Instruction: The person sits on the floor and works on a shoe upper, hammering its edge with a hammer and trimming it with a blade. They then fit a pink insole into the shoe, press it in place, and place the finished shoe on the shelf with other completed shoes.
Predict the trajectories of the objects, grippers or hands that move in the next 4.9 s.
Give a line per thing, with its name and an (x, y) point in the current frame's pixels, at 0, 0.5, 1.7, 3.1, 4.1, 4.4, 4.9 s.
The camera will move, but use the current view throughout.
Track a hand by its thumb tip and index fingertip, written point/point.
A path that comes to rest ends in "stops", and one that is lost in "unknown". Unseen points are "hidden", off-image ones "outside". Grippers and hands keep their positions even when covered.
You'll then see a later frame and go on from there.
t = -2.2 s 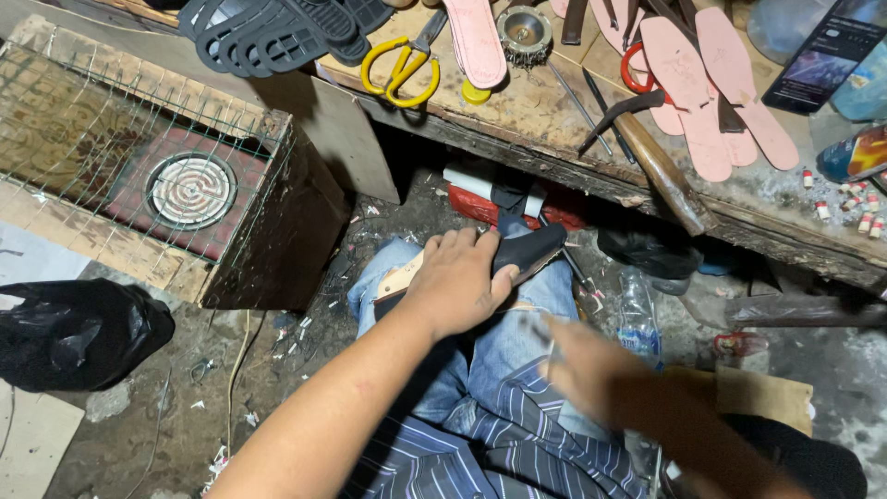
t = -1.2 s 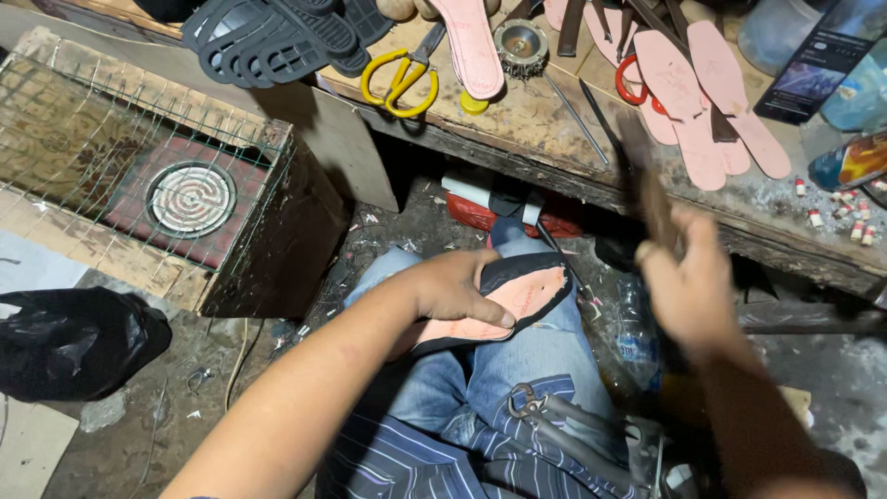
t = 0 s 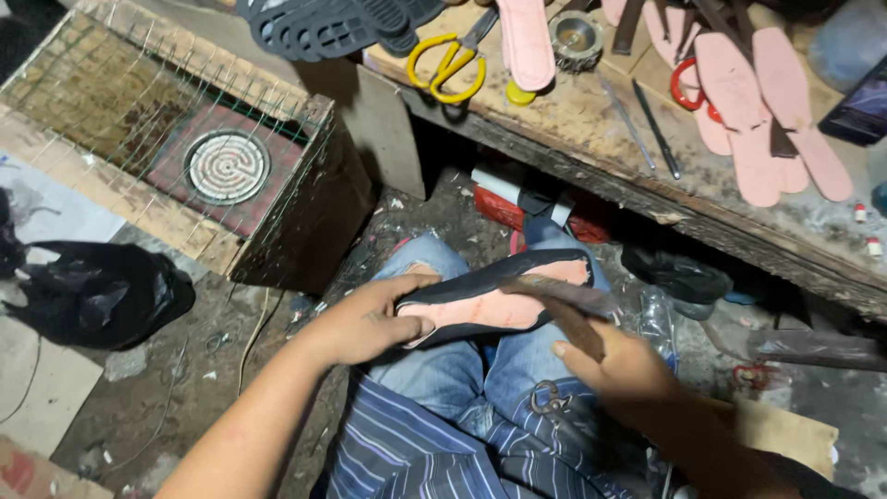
black shoe on wooden last: (488, 301) (490, 296) (439, 290) (459, 285) (471, 280) (478, 274) (485, 269)
wooden-handled hammer: (568, 316) (523, 324) (747, 201) stops
metal pincers with grey handles: (568, 423) hidden hidden (482, 348) (478, 321) (472, 320) (489, 307)
left hand: (426, 328)/(442, 289) (431, 322)/(441, 279) (427, 305)/(400, 253) (435, 350)/(430, 283) (440, 320)/(437, 275) (450, 306)/(435, 268) (458, 297)/(443, 266)
right hand: (553, 350)/(560, 335) (524, 364)/(540, 341) (461, 308)/(464, 299) (481, 386)/(470, 342) (492, 352)/(491, 327) (486, 352)/(488, 323) (491, 336)/(499, 317)

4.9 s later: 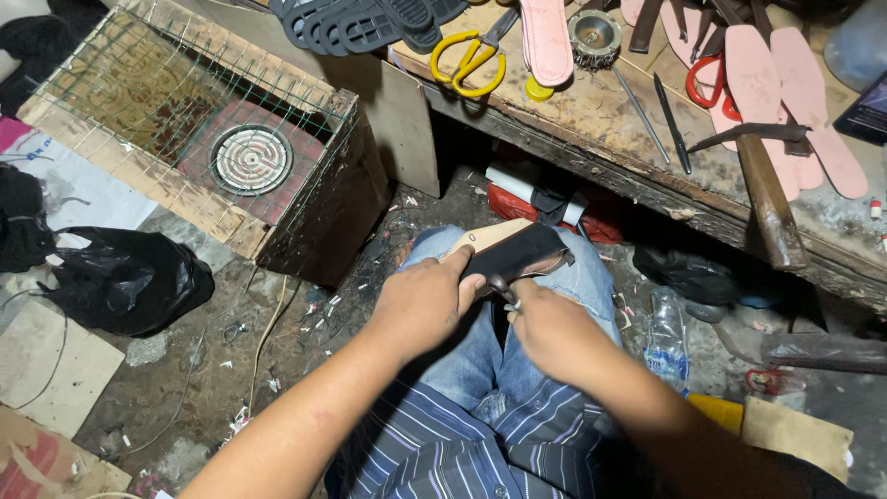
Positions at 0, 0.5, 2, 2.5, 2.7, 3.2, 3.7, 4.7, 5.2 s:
black shoe on wooden last: (504, 254) (510, 248) (494, 277) (488, 283) (481, 283) (500, 278) (484, 255) (490, 251) (505, 300)
wooden-handled hammer: (764, 191) (764, 191) (645, 281) (564, 301) (569, 290) (533, 315) (534, 301) (740, 183) (775, 195)
metal pincers with grey handles: (506, 294) (507, 283) (554, 400) stops
left hand: (478, 280)/(463, 251) (491, 263)/(466, 247) (470, 295)/(467, 273) (472, 305)/(451, 286) (469, 304)/(449, 288) (469, 308)/(449, 286) (457, 303)/(433, 262) (471, 273)/(492, 216) (471, 264)/(520, 261)
right hand: (507, 320)/(515, 303) (517, 309)/(525, 283) (634, 337)/(639, 322) (561, 335)/(572, 323) (568, 344)/(583, 326) (535, 351)/(544, 310) (545, 347)/(556, 303) (732, 243)/(749, 187) (670, 225)/(689, 197)

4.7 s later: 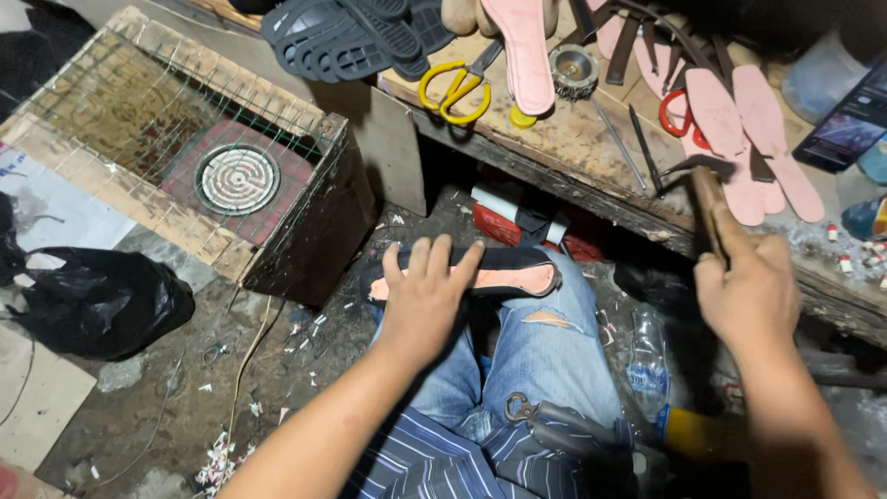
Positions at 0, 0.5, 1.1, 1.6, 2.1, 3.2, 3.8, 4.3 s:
black shoe on wooden last: (478, 274) (494, 322) (464, 363) (459, 374) (505, 425) (450, 332) (462, 338) (406, 291)
wooden-handled hammer: (711, 211) (741, 222) stops
metal pincers with grey handles: (554, 421) (554, 421) (554, 421) (554, 421) hidden (533, 371) (524, 339) (487, 332)
left hand: (460, 296)/(480, 241) (461, 288)/(508, 284) (456, 334)/(489, 321) (450, 343)/(495, 328) (494, 453)/(535, 414) (479, 411)/(433, 282) (474, 404)/(434, 297) (418, 328)/(374, 254)
right hand: (706, 266)/(719, 214) (648, 249)/(665, 223) (457, 296)/(448, 253) (463, 306)/(455, 272) (547, 451)/(504, 326) (535, 390)/(532, 360) (490, 377)/(507, 293) (451, 354)/(468, 288)

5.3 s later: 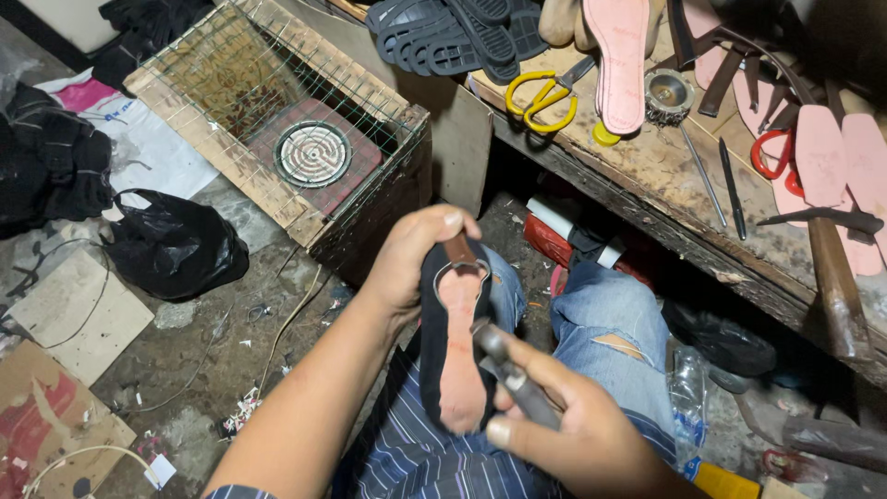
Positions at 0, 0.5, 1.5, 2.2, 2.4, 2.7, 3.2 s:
black shoe on wooden last: (455, 333) (456, 308) (465, 309) (480, 334) (472, 328) (444, 328) (470, 292)
metal pincers with grey handles: (516, 377) (495, 364) (498, 371) (517, 387) (526, 387) (622, 276) (693, 163)
left hand: (450, 224)/(469, 239) (469, 224)/(485, 243) (480, 239)/(494, 259) (501, 256)/(512, 273) (483, 233)/(496, 250) (403, 275)/(451, 276) (439, 337)/(487, 298)
right hand: (495, 429)/(488, 346) (511, 353)/(451, 341) (487, 364)/(469, 333) (501, 359)/(488, 347) (511, 367)/(494, 368) (608, 251)/(606, 254) (688, 186)/(704, 157)

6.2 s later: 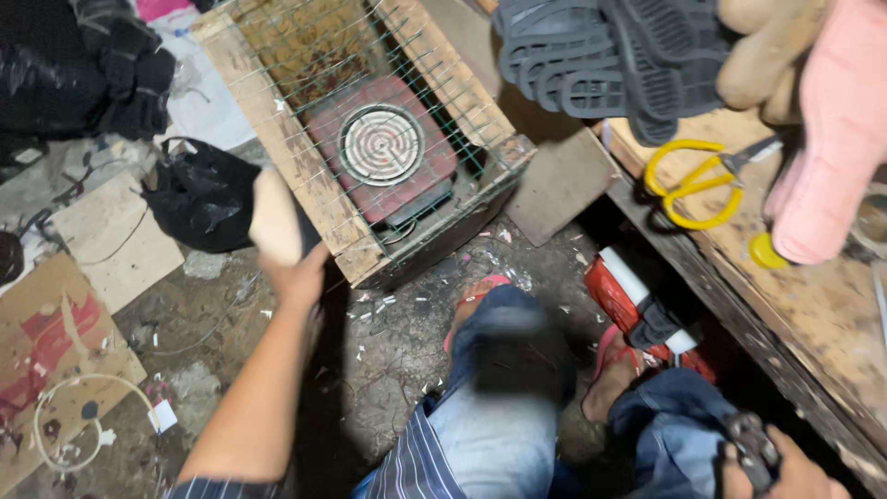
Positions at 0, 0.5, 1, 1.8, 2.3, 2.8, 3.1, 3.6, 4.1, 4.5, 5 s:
black shoe on wooden last: (281, 219) (323, 362) (544, 437) (496, 381) (514, 417) (584, 480) (554, 464) (558, 464) (594, 473) outside outside
metal pincers with grey handles: hidden (724, 485) outside stops
left hand: (322, 228)/(276, 225) (305, 407)/(342, 359) (515, 476)/(557, 428) (504, 366)/(538, 339) (478, 433)/(486, 421) outside/(549, 492) (516, 472)/(527, 471) (519, 466)/(530, 463) (565, 494)/(564, 480) (587, 466)/(607, 445) (654, 480)/(655, 453)

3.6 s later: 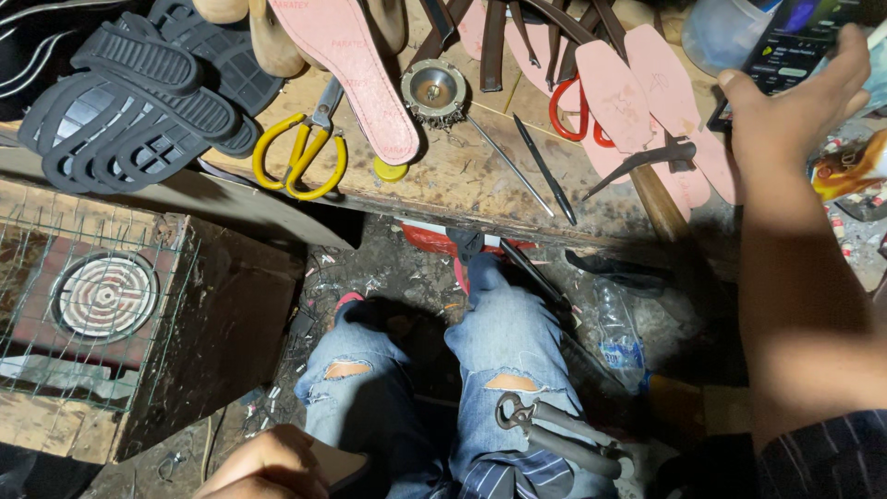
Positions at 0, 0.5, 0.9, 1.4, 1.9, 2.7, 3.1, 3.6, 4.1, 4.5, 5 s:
black shoe on wooden last: (333, 469) (328, 466) outside outside outside (246, 483) (235, 484) (229, 462) outside outside outside
metal pincers with grey handles: (552, 430) (552, 430) (552, 430) (552, 430) (552, 430) (552, 430) (552, 430) (552, 430) (542, 425) (424, 497) (402, 471)
left hand: outside/(302, 493) outside outside/(210, 487) outside/(234, 466) outside/(216, 467) (193, 482)/(221, 433) (157, 484)/(196, 433) (134, 438)/(178, 398) (174, 466)/(189, 443) outside outside/(233, 496)
right hand: (739, 91)/(849, 29) (743, 93)/(857, 32) (536, 471)/(535, 393) (549, 422)/(562, 364) (757, 97)/(847, 48) (762, 81)/(868, 22) (755, 83)/(854, 22) (620, 308)/(621, 279) outside/(495, 441) outside/(388, 484) outside/(361, 478)

